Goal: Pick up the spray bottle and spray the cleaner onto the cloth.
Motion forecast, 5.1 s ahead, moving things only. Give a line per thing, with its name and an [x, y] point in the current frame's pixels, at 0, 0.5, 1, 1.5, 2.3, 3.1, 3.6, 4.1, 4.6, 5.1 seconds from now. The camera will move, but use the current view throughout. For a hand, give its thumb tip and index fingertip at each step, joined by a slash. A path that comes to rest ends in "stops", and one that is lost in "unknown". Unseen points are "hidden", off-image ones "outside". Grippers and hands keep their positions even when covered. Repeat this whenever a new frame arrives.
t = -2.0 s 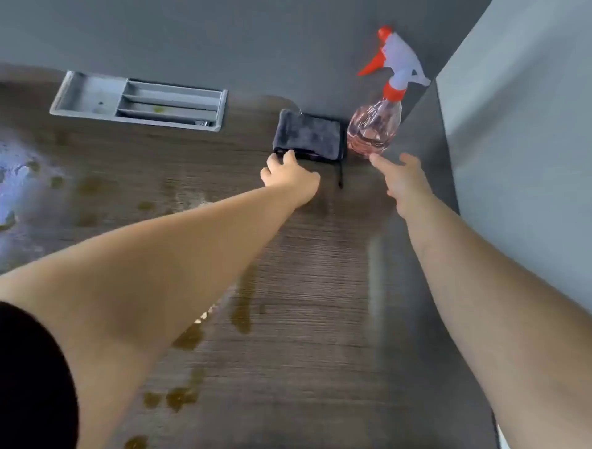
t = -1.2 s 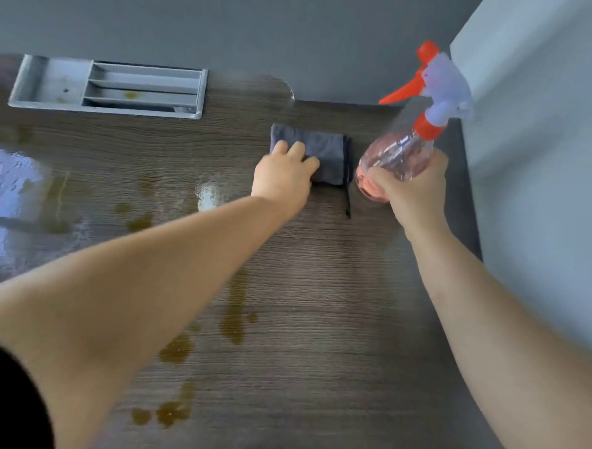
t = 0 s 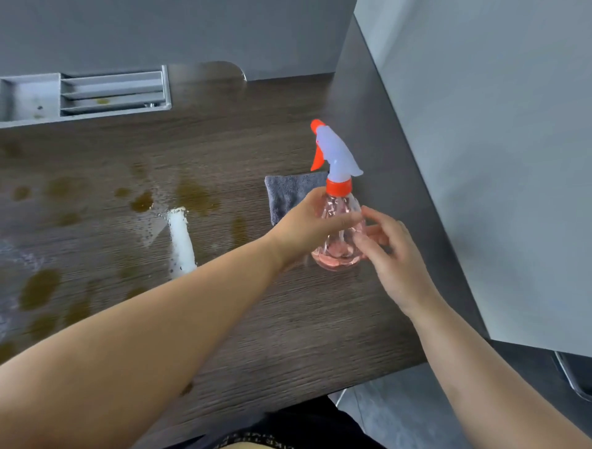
clear pink spray bottle with orange trigger: [339, 211] [370, 210] [373, 252] [344, 265] [335, 253] [364, 268] [369, 249] [363, 275] [337, 258] [369, 268]
left hand: [364, 217]/[351, 201] [386, 216]/[373, 183] [287, 246]/[283, 202] [282, 255]/[283, 206] [282, 255]/[283, 207] [281, 256]/[284, 209] [282, 257]/[284, 208] [284, 265]/[285, 209] [282, 260]/[284, 207] [282, 258]/[284, 207]
right hand: [349, 233]/[358, 206] [336, 174]/[334, 137] [339, 192]/[329, 194] [299, 214]/[304, 225] [293, 197]/[299, 212] [323, 217]/[325, 222] [332, 196]/[333, 191] [315, 225]/[316, 223] [287, 207]/[295, 219] [326, 217]/[326, 209]

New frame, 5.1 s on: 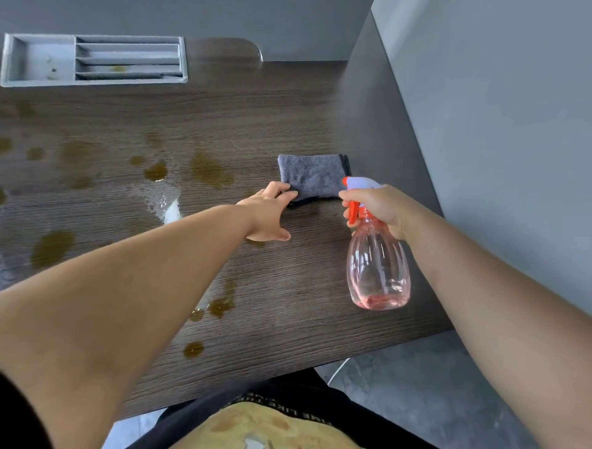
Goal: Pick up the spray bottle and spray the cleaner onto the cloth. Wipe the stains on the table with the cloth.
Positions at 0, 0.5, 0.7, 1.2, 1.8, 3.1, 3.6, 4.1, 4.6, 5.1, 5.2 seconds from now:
clear pink spray bottle with orange trigger: [376, 246] [370, 238] [372, 237] [405, 187] [416, 178] [409, 183] stops
folded gray cloth: [313, 177] [313, 177] [313, 177] [313, 177] [313, 177] [295, 190] [290, 176] [263, 201] [280, 261] [280, 263] [280, 247]
left hand: [292, 234]/[295, 186] [292, 233]/[295, 186] [295, 229]/[295, 186] [299, 229]/[295, 187] [297, 229]/[296, 186] [211, 211]/[207, 195] [206, 231]/[202, 210] [207, 231]/[204, 209] [207, 308]/[202, 277] [212, 377]/[157, 347] [211, 381]/[159, 349]
right hand: [338, 195]/[337, 189] [331, 187]/[329, 183] [342, 186]/[339, 174] [417, 144]/[419, 144] [391, 187]/[418, 168] [286, 222]/[292, 182] [283, 190]/[284, 166] [253, 220]/[253, 193] [289, 283]/[271, 260] [287, 285]/[272, 259] [274, 265]/[269, 237]

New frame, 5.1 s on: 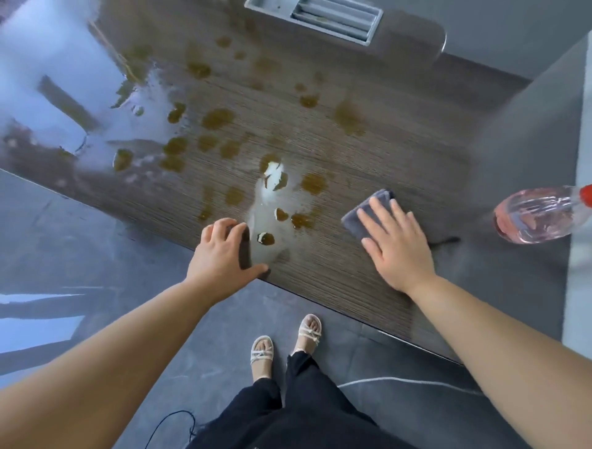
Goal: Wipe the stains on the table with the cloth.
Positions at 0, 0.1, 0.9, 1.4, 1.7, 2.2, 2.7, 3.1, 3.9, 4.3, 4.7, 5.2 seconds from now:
folded gray cloth: [368, 215] [376, 201] [356, 224] [325, 215] [312, 226] [343, 202] [358, 181] [356, 161] [328, 171] [306, 170] [296, 154] [256, 171]
left hand: [270, 263]/[245, 219] [268, 266]/[245, 222] [255, 261]/[246, 222] [241, 259]/[242, 218] [233, 256]/[239, 220] [242, 245]/[240, 220] [267, 251]/[273, 214] [267, 250]/[275, 213] [262, 234]/[271, 215] [210, 240]/[175, 211] [207, 236]/[178, 211] [205, 233]/[175, 207]
right hand: [363, 237]/[361, 212] [362, 215]/[370, 191] [344, 241]/[350, 215] [303, 228]/[316, 201] [307, 249]/[303, 225] [329, 215]/[336, 190] [335, 196]/[351, 171] [337, 175]/[350, 150] [315, 190]/[321, 165] [294, 190]/[299, 163] [283, 172]/[288, 143] [239, 192]/[245, 166]

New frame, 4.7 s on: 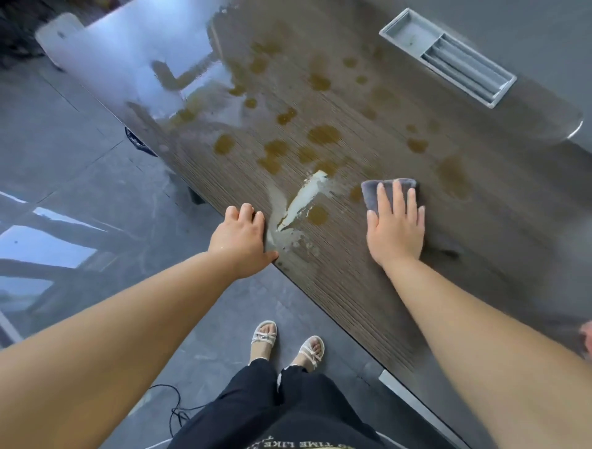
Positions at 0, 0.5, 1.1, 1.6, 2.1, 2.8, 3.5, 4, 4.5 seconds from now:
folded gray cloth: [388, 195] [344, 199] [311, 231] [330, 223] [341, 230] [364, 240] [437, 221] [445, 200] [453, 193]
left hand: [281, 248]/[260, 213] [282, 245]/[259, 209] [246, 234]/[255, 206] [242, 231]/[255, 209] [242, 234]/[254, 213] [309, 223]/[323, 206] [391, 206]/[400, 197] [398, 213]/[401, 196] [399, 212]/[403, 195]
right hand: [371, 209]/[385, 182] [324, 215]/[335, 190] [311, 258]/[302, 231] [325, 243]/[322, 215] [329, 247]/[337, 221] [359, 266]/[357, 237] [418, 238]/[429, 216] [434, 220]/[436, 198] [447, 214]/[444, 191]

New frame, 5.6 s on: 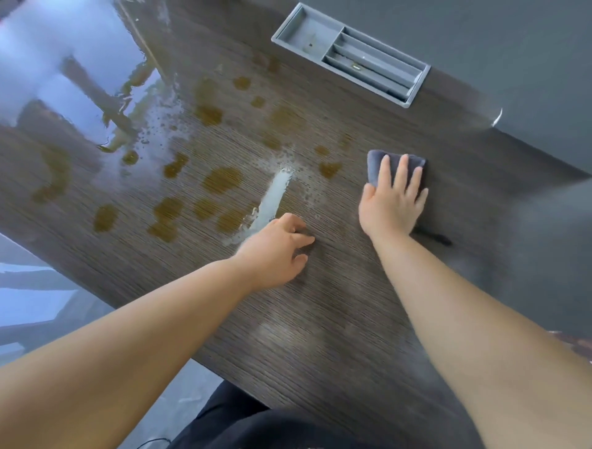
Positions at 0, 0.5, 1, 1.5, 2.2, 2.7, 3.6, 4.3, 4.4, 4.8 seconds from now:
folded gray cloth: [396, 169] [361, 142] [348, 146] [331, 210] [349, 201] [293, 198] [217, 223] [215, 184] [187, 214] [175, 200]
left hand: [309, 252]/[317, 232] [301, 249]/[304, 199] [300, 249]/[305, 198] [297, 251]/[300, 201] [234, 276]/[227, 249] [212, 291]/[182, 240] [183, 279]/[177, 242] [146, 279]/[117, 232] stops
right hand: [370, 184]/[388, 157] [339, 155]/[352, 129] [331, 162]/[341, 134] [321, 238]/[322, 208] [328, 218]/[341, 190] [270, 218]/[279, 186] [206, 252]/[210, 218] [203, 206]/[206, 174] [175, 242]/[181, 210] [160, 227]/[164, 194]

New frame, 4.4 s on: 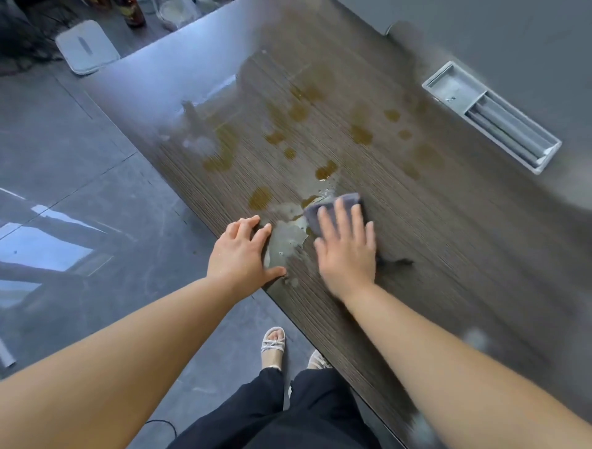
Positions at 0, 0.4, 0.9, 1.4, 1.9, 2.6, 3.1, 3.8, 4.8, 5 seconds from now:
folded gray cloth: [333, 215] [326, 200] [307, 243] [318, 229] [307, 190] [259, 198] [258, 244] [376, 218] [423, 170] [419, 189]
left hand: [290, 263]/[269, 214] [290, 261]/[269, 212] [288, 262]/[270, 215] [265, 248]/[249, 211] [261, 250]/[245, 209] [210, 224]/[220, 213] [210, 226]/[219, 208] [271, 239]/[272, 217] [363, 216]/[349, 171] [364, 216]/[349, 172]
right hand: [318, 236]/[324, 210] [307, 220]/[314, 192] [305, 272]/[297, 243] [317, 256]/[310, 229] [307, 215]/[300, 191] [254, 225]/[249, 196] [261, 275]/[250, 248] [365, 236]/[370, 211] [403, 183]/[413, 163] [418, 210]/[412, 188]

